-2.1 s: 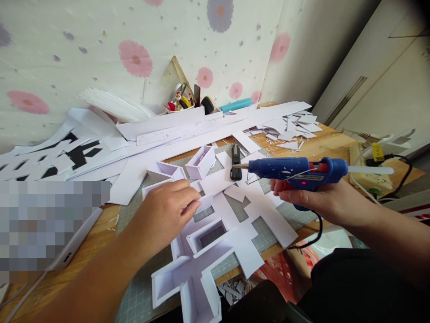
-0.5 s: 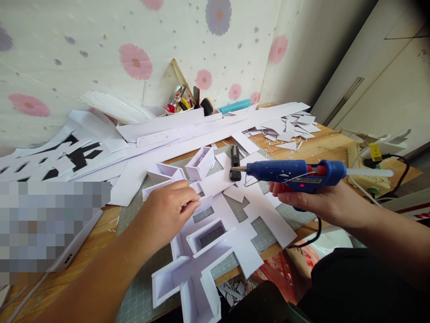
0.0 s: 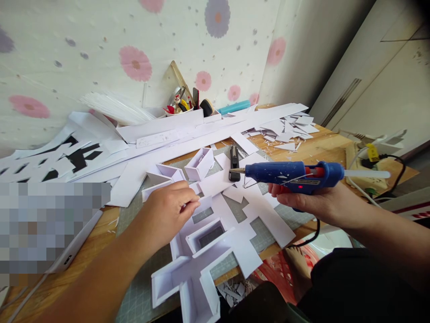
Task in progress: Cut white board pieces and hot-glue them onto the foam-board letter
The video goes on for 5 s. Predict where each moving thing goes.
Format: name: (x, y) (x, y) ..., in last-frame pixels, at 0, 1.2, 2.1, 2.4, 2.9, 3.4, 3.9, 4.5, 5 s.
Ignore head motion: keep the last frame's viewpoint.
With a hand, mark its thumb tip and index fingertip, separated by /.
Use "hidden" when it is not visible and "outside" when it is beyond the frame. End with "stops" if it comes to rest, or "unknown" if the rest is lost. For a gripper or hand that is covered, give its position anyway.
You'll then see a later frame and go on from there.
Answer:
blue hot glue gun: (296, 175) (388, 121) outside (327, 157) (279, 160) (281, 158) (281, 163) (304, 157) (304, 166)
long white foam-board strip: (219, 182) (243, 167) (253, 180) (234, 195) (224, 198) (229, 197) stops
left hand: (194, 199)/(195, 211) (223, 190)/(217, 182) (225, 182)/(224, 191) (210, 210)/(194, 218) (197, 210)/(184, 225) (198, 201)/(195, 218) (194, 206)/(189, 221) (198, 207)/(192, 217) (196, 202)/(191, 213)
right hand: (276, 198)/(274, 193) (312, 155)/(301, 155) (346, 153)/(324, 146) (287, 171)/(289, 165) (270, 173)/(272, 169) (272, 171)/(272, 168) (270, 177)/(272, 173) (283, 170)/(283, 165) (299, 174)/(302, 169)

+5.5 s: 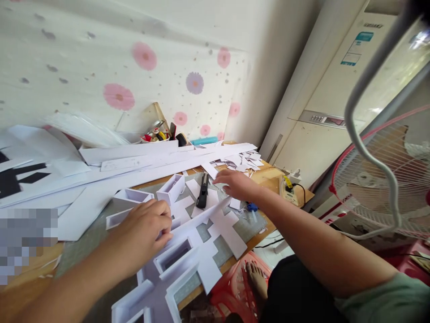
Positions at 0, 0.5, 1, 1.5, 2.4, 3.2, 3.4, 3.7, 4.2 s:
black utility knife: (203, 191) (211, 169) (203, 191) (197, 198) (215, 186) (231, 220) (227, 222) (211, 205) (217, 202)
long white foam-board strip: (196, 221) (200, 222) (198, 224) (192, 228) (185, 238) (208, 198) (208, 197) (199, 195) (189, 208)
left hand: (168, 230)/(161, 241) (168, 241)/(162, 255) (170, 241)/(165, 255) (171, 242)/(164, 254) (171, 244)/(164, 253) (180, 227)/(179, 228) (184, 223)/(175, 212) (177, 222)/(170, 217) (173, 231)/(156, 229)
right hand: (228, 185)/(214, 184) (207, 180)/(207, 172) (191, 191)/(202, 185) (183, 199)/(197, 195) (196, 180)/(210, 181) (221, 205)/(223, 209) (220, 203)/(222, 208) (208, 202)/(201, 184) (208, 215)/(197, 187)

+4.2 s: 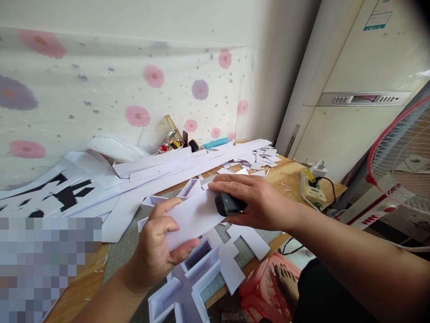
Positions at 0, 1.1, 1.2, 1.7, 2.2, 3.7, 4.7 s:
black utility knife: (230, 204) (233, 182) (286, 157) (255, 189) (247, 201) (248, 242) hidden
long white foam-board strip: (204, 211) (187, 193) (195, 188) (196, 185) (186, 204) (190, 190) (190, 199)
left hand: (191, 233)/(176, 231) (190, 215)/(178, 200) (193, 213)/(176, 189) (193, 217)/(183, 209) (194, 220)/(182, 216) (190, 213)/(175, 218) (191, 222)/(175, 215)
right hand: (223, 216)/(209, 190) (227, 191)/(223, 181) (252, 160)/(256, 166) (227, 188)/(249, 179) (212, 205)/(244, 196) (219, 238)/(231, 243) (210, 210)/(195, 183)

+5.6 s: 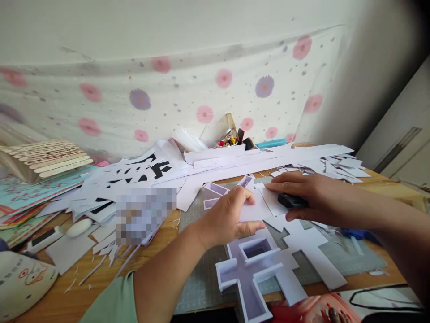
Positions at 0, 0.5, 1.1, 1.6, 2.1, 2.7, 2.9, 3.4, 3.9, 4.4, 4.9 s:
blue hot glue gun: (356, 234) (356, 234) (356, 234) (356, 234) (370, 220) (408, 192) (389, 191) (388, 194) (383, 197) (381, 204) (380, 211)
black utility knife: hidden hidden (301, 190) (317, 199) stops
long white foam-board strip: (272, 199) hidden (284, 187) (300, 174) stops
small white foam-board piece: hidden (247, 199) (233, 184) (235, 186) (254, 195) (254, 197) (254, 198) (254, 199) (254, 197) (253, 194) (249, 192)
left hand: (267, 226)/(251, 207) (253, 208)/(248, 192) (231, 176)/(235, 181) (233, 175)/(227, 184) (257, 191)/(243, 192) (253, 192)/(249, 196) (254, 193)/(249, 196) (253, 193)/(250, 197) (253, 192)/(250, 197) (255, 189)/(248, 194) (250, 188)/(246, 192)
right hand: (283, 213)/(264, 190) (270, 217)/(259, 179) (277, 199)/(259, 188) (332, 205)/(332, 193) (352, 226)/(353, 218) (329, 220)/(327, 220) (320, 216)/(321, 216) (319, 218)/(320, 216) (320, 221)/(317, 219) (318, 226)/(321, 224) (321, 230)/(333, 231)

